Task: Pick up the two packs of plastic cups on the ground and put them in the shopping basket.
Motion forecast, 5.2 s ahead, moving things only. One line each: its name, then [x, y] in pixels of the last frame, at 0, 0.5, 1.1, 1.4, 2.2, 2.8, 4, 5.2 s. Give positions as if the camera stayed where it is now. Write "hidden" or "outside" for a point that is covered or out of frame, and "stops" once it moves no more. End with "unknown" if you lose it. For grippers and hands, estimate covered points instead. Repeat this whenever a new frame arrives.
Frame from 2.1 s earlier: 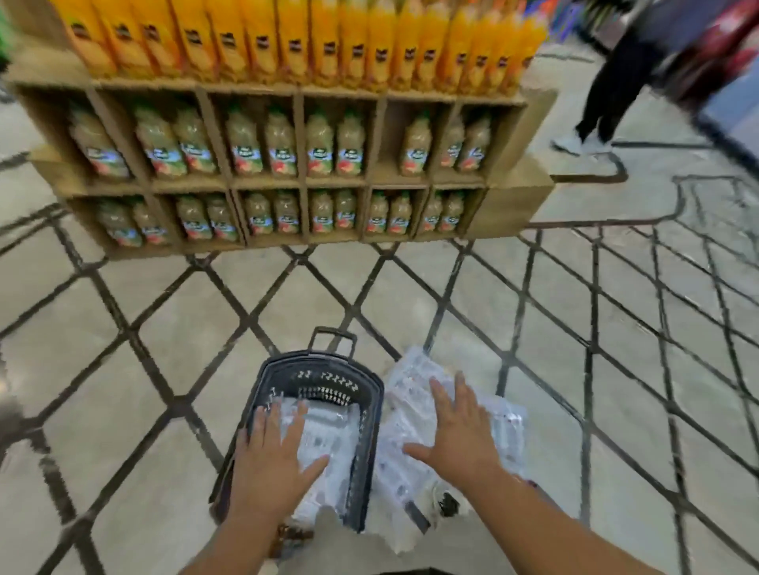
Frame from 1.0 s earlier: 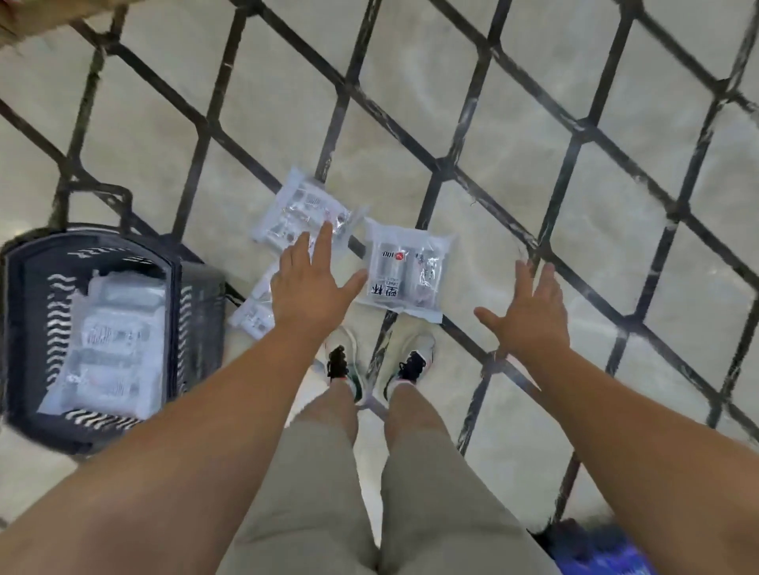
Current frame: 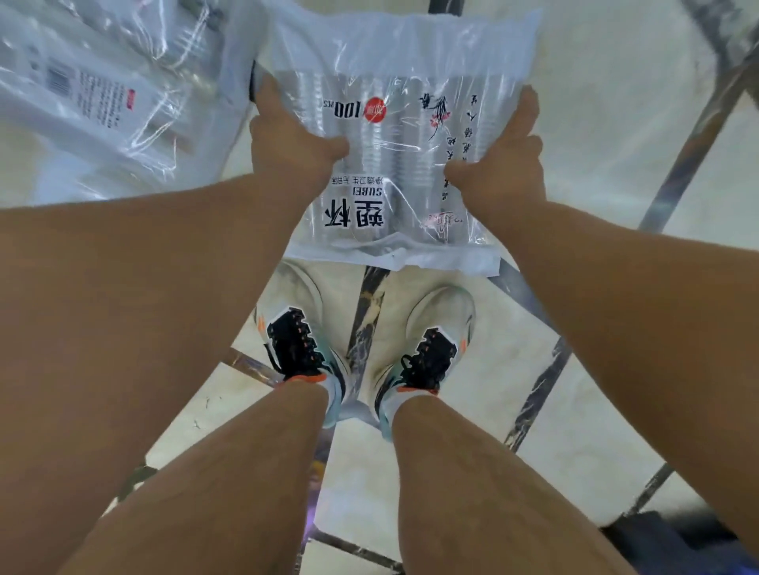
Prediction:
clear pack of plastic cups with large black characters: [397, 145] hidden hidden hidden outside outside outside outside
clear pack of plastic cups: [57, 184] [57, 184] [57, 184] [57, 184] [57, 184] [57, 184] [57, 184] outside

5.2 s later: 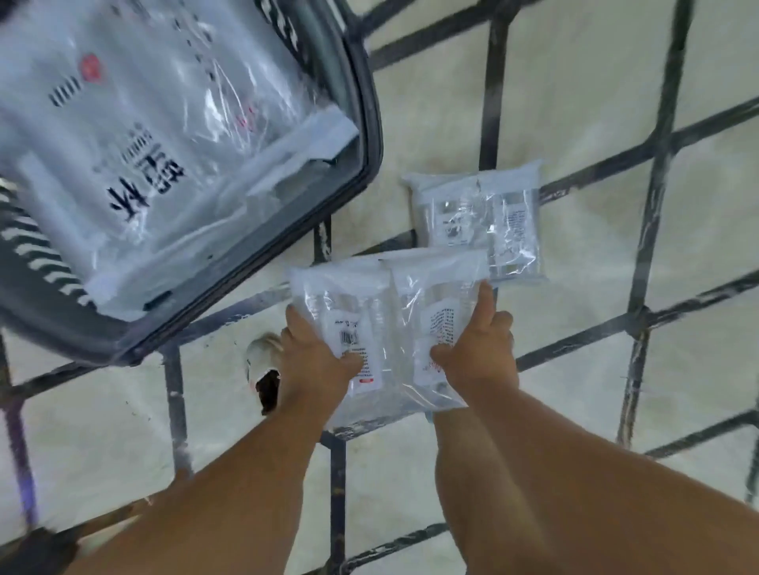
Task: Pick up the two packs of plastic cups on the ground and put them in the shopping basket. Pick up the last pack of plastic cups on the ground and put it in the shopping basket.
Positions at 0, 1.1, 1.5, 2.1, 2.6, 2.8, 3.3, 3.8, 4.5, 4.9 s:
clear pack of plastic cups: [391, 338] hidden outside [44, 162] [11, 166] stops

